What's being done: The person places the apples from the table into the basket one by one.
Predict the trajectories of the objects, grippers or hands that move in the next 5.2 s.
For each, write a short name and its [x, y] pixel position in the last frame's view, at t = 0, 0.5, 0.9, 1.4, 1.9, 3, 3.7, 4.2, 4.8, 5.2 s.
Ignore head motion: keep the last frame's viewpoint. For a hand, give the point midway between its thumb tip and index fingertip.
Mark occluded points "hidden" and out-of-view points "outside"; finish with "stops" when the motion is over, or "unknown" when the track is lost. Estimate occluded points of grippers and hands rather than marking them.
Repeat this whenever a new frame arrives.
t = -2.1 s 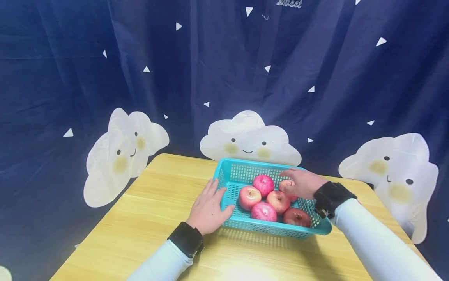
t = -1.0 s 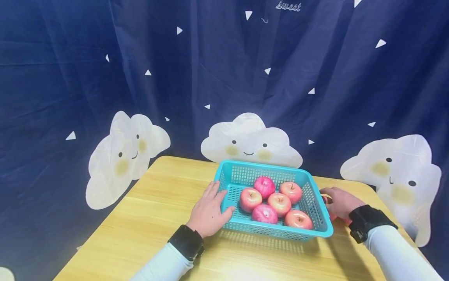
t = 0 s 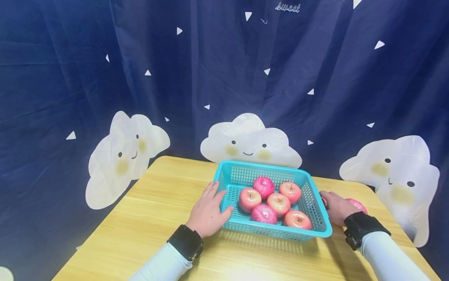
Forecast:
light red apple: [327, 205] [328, 204] [328, 198] [322, 184] [291, 178] [245, 174] [236, 179] [232, 185] [234, 185] [236, 185]
right hand: [317, 205] [321, 208] [324, 200] [317, 186] [287, 176] [241, 173] [231, 177] [231, 181] [236, 180] [253, 175]

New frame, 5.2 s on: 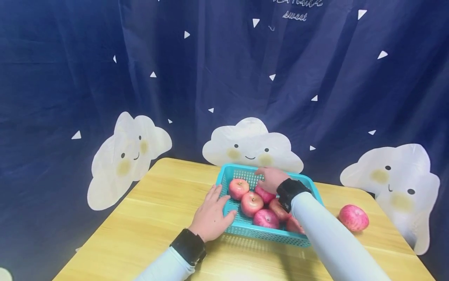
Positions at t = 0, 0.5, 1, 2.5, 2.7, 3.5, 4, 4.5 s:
deep pink apple: [354, 219] [354, 219] [354, 219] [352, 216] [352, 217] [342, 201] [332, 194] [325, 187]
right hand: [256, 179] [289, 181] [320, 191] [348, 210] [348, 211] [338, 197] [327, 191] [319, 185]

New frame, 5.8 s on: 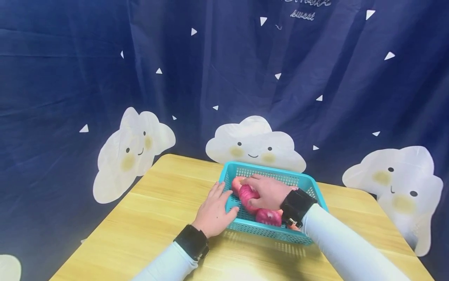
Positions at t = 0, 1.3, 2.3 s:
deep pink apple: [249, 197] [232, 205] [235, 208]
right hand: [243, 194] [230, 205] [238, 198]

